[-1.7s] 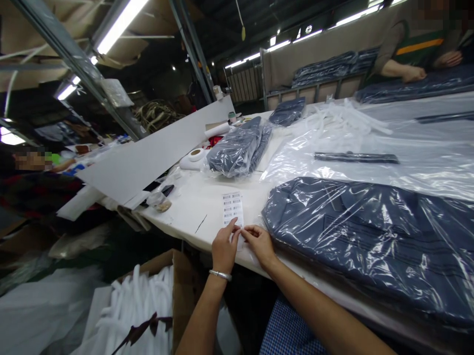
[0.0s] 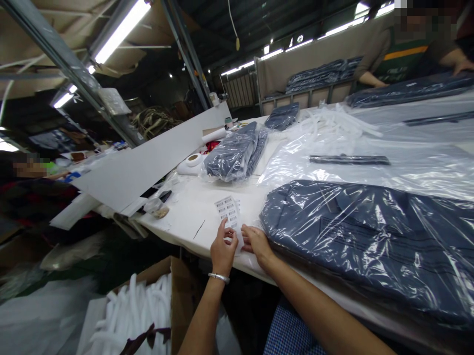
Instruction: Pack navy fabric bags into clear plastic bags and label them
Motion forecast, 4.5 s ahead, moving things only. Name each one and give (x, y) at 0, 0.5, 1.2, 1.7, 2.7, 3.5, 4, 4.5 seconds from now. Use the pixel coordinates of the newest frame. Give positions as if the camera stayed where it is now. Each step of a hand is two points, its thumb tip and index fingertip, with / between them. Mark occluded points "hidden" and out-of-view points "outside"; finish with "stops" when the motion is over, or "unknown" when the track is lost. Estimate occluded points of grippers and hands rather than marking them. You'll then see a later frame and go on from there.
small barcode sticker: hidden hidden hidden hidden hidden (324, 245) (451, 284) (433, 238)
left hand: (236, 234)/(226, 218) (237, 238)/(234, 223) (237, 233)/(232, 222) (236, 233)/(235, 226) (238, 237)/(233, 233) (310, 253)/(311, 238) (392, 277)/(392, 247) (423, 232)/(403, 212)
right hand: (242, 226)/(240, 233) (239, 226)/(242, 230) (239, 226)/(242, 230) (239, 227)/(242, 230) (242, 224)/(243, 228) (333, 248)/(317, 242) (456, 280)/(428, 278) (441, 237)/(433, 224)

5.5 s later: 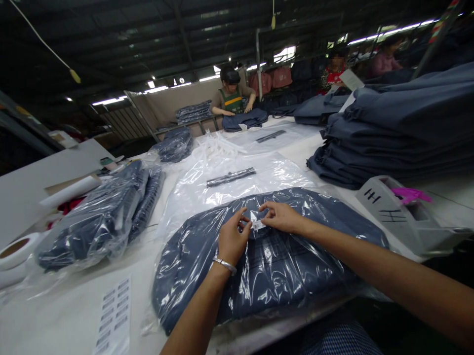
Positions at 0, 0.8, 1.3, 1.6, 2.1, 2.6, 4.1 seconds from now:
navy bag in clear plastic: (265, 254) (265, 254) (265, 254) (265, 254) (265, 254) (268, 249) (105, 225)
left hand: (250, 223)/(248, 208) (254, 228)/(256, 212) (255, 229)/(258, 216) (255, 229)/(258, 220) (222, 259)/(218, 236) unknown
right hand: (264, 222)/(259, 213) (265, 222)/(259, 214) (264, 223)/(259, 214) (266, 222)/(256, 216) (318, 303)/(306, 316) (302, 285)/(289, 279) (125, 167)/(127, 167)

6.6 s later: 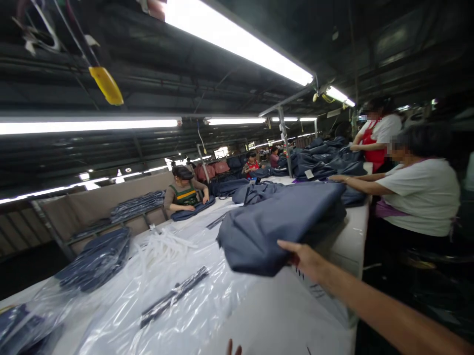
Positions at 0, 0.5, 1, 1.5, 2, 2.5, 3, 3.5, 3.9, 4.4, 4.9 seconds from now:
navy fabric bag with tags: (280, 225) (243, 319) outside outside outside outside outside outside outside outside outside
right hand: (279, 241)/(276, 237) outside unknown

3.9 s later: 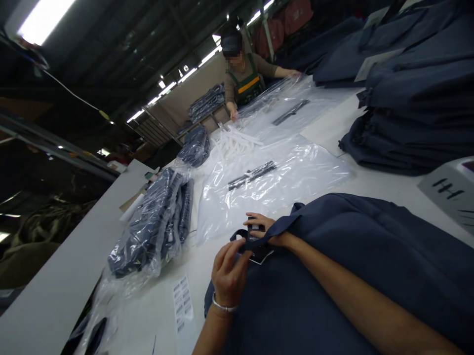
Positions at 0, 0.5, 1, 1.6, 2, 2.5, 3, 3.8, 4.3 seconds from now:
navy fabric bag with tags: (330, 281) (332, 287) (335, 302) (330, 318) (323, 309) (322, 313) (319, 314) (325, 316) (330, 328)
left hand: (246, 256)/(253, 252) (249, 258)/(238, 240) (250, 259)/(246, 248) (247, 267)/(257, 267) (255, 281)/(263, 282) (244, 266)/(258, 263) (264, 274)/(248, 255) (268, 290)/(254, 267) (311, 327)/(304, 294)
right hand: (252, 233)/(245, 221) (258, 221)/(255, 215) (276, 258)/(271, 248) (283, 268)/(266, 252) (284, 246)/(274, 241) (288, 251)/(280, 241) (279, 298)/(271, 273) (315, 343)/(295, 315) outside/(308, 338)

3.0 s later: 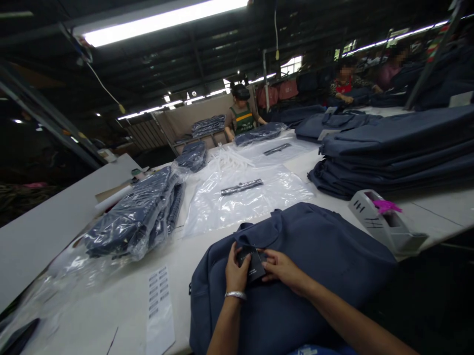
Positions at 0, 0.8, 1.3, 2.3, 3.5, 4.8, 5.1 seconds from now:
navy fabric bag with tags: (287, 276) (291, 279) (291, 282) (279, 283) (259, 257) (269, 261) (269, 261)
left hand: (250, 254)/(236, 243) (250, 268)/(241, 249) (281, 287)/(278, 264) (279, 285)/(276, 265) (282, 289)/(274, 285) (260, 272)/(264, 253) (260, 253)/(262, 239)
right hand: (261, 264)/(255, 252) (283, 300)/(271, 281) (292, 312)/(278, 293) (318, 306)/(305, 302) (278, 305)/(251, 290) (266, 257)/(256, 248) (272, 260)/(263, 259)

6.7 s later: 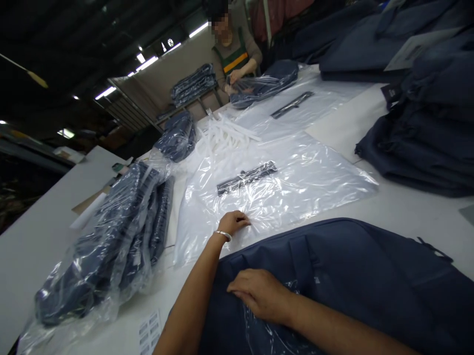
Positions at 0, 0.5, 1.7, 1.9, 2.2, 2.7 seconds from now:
left hand: (250, 222)/(248, 223) (246, 210)/(248, 214) (214, 228)/(219, 221) (215, 223)/(218, 221) (218, 213)/(220, 207) (216, 231)/(218, 220)
right hand: (237, 293)/(226, 294) (256, 219)/(247, 214) (314, 176)/(305, 170) (290, 195)/(284, 170) (247, 208)/(236, 184) (321, 164)/(308, 159)

